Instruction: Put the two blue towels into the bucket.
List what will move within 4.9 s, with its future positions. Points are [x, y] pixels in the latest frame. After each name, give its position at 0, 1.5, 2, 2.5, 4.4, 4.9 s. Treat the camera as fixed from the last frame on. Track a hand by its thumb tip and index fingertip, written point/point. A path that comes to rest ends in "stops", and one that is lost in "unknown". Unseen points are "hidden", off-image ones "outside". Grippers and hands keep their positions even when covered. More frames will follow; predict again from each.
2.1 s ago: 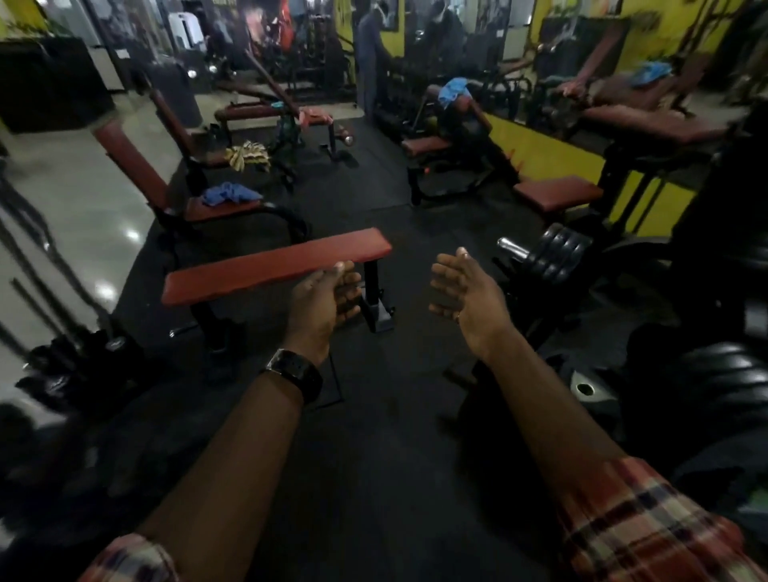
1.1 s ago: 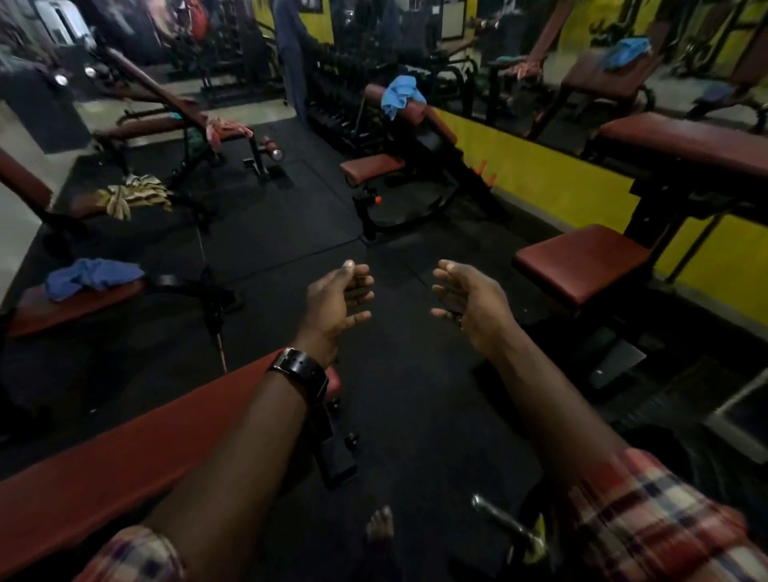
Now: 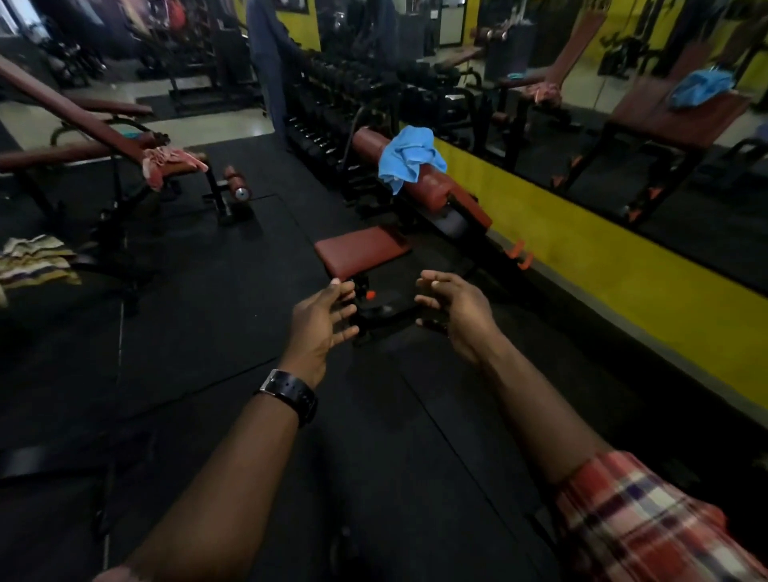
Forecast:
light blue towel: [409, 157] [408, 159] [289, 139] [111, 196] outside outside
left hand: [337, 281]/[355, 286] [334, 139]/[340, 145] [268, 149]/[259, 138] [93, 216]/[87, 217] outside outside
right hand: [436, 287]/[421, 277] [402, 143]/[410, 137] [287, 111]/[285, 114] [94, 148]/[86, 149] outside outside

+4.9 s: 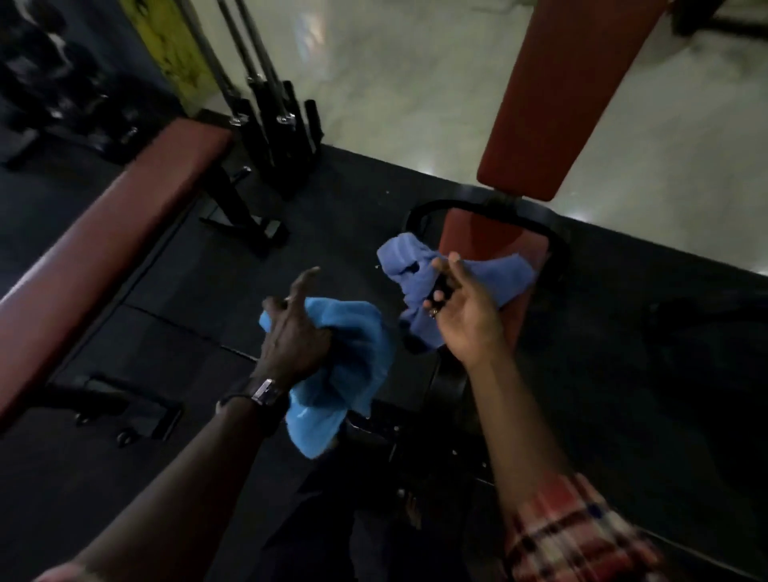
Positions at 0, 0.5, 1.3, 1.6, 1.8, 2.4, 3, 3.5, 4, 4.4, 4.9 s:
light blue towel: [337, 366] [117, 571] outside outside outside outside outside outside outside outside outside
purple-blue towel: [442, 282] [121, 360] outside outside outside outside outside outside outside outside outside
left hand: [325, 329]/[316, 266] [74, 471]/[78, 432] outside outside outside outside outside outside outside outside outside
right hand: [449, 263]/[440, 264] [86, 307]/[63, 307] outside outside outside outside outside outside outside outside outside

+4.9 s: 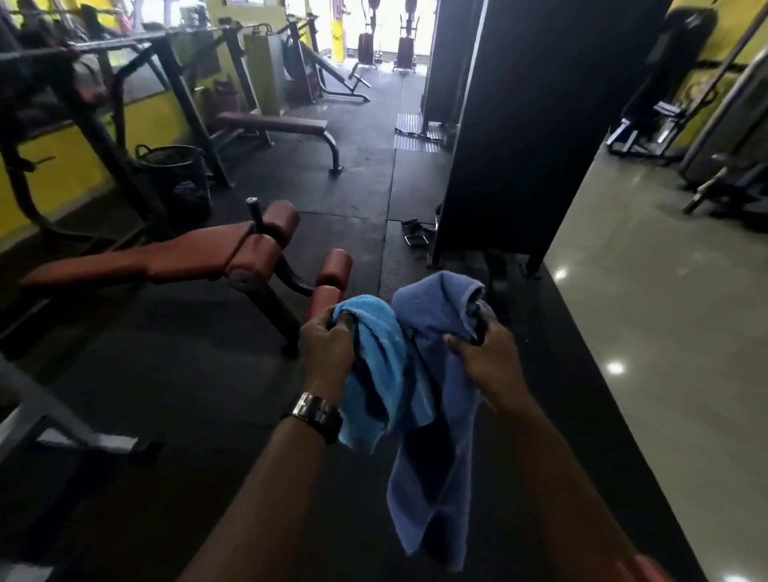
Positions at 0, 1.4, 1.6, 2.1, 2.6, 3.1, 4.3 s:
light blue towel: [378, 370] [375, 145] [365, 126] [334, 95] [295, 89] [243, 57] [177, 92]
purple-blue towel: [437, 384] [400, 159] [390, 149] [344, 118] [307, 110] [259, 92] [159, 84]
left hand: [347, 312]/[355, 305] [360, 106]/[364, 108] [349, 91]/[354, 91] [315, 78]/[319, 75] [278, 74]/[285, 67] [222, 37]/[224, 35] [148, 83]/[148, 80]
right hand: [447, 333]/[462, 303] [402, 126]/[401, 111] [392, 119]/[391, 104] [352, 99]/[347, 91] [308, 88]/[304, 79] [261, 75]/[256, 67] [168, 81]/[166, 74]

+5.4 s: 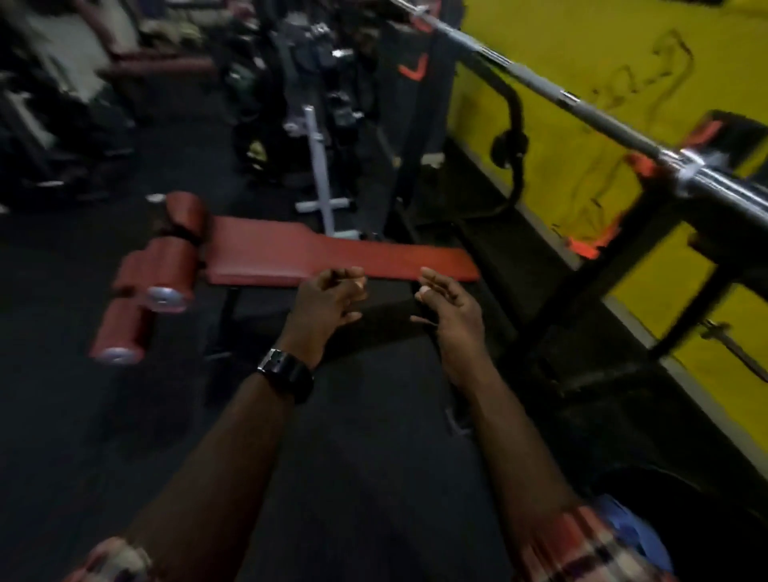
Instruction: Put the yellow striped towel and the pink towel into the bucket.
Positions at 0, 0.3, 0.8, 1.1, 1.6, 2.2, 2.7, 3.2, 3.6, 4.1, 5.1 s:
left hand: [359, 283]/[364, 275] [103, 242]/[98, 230] outside outside outside outside outside outside outside outside outside
right hand: [421, 290]/[422, 271] [189, 236]/[182, 219] [0, 179]/outside outside outside outside outside outside outside outside outside

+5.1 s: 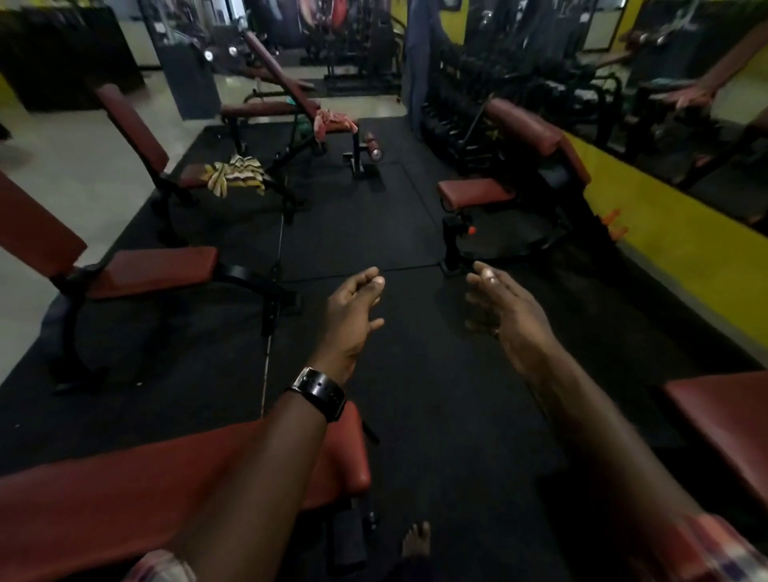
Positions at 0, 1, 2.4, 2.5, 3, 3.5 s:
left hand: [378, 279]/[380, 266] [341, 121]/[340, 114] [259, 89]/[256, 91] [254, 92]/[250, 95] [235, 134]/[233, 139] [231, 155]/[225, 161]
right hand: [482, 271]/[473, 261] [380, 108]/[375, 109] [281, 78]/[277, 82] [274, 80]/[270, 85] [244, 106]/[242, 113] [243, 122]/[242, 131]

